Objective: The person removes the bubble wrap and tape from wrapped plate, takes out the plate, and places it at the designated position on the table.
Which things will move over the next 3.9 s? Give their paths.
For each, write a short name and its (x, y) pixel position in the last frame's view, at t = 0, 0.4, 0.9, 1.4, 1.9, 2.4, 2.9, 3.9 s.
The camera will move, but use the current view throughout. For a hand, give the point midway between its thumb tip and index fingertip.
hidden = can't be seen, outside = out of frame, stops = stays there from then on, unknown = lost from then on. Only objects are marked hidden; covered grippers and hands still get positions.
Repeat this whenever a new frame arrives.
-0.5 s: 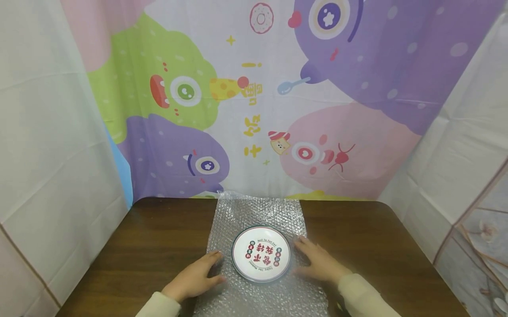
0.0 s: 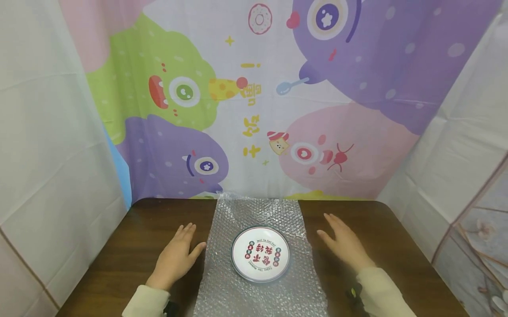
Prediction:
white plate with red lettering: (260, 254) (260, 254) (260, 254) (261, 255) (261, 253) (275, 241) (318, 231) (356, 244)
left hand: (201, 231) (212, 246) (211, 254) stops
right hand: (315, 219) (311, 215) (292, 230) (282, 241) (283, 241) (298, 232) (338, 225) (376, 241)

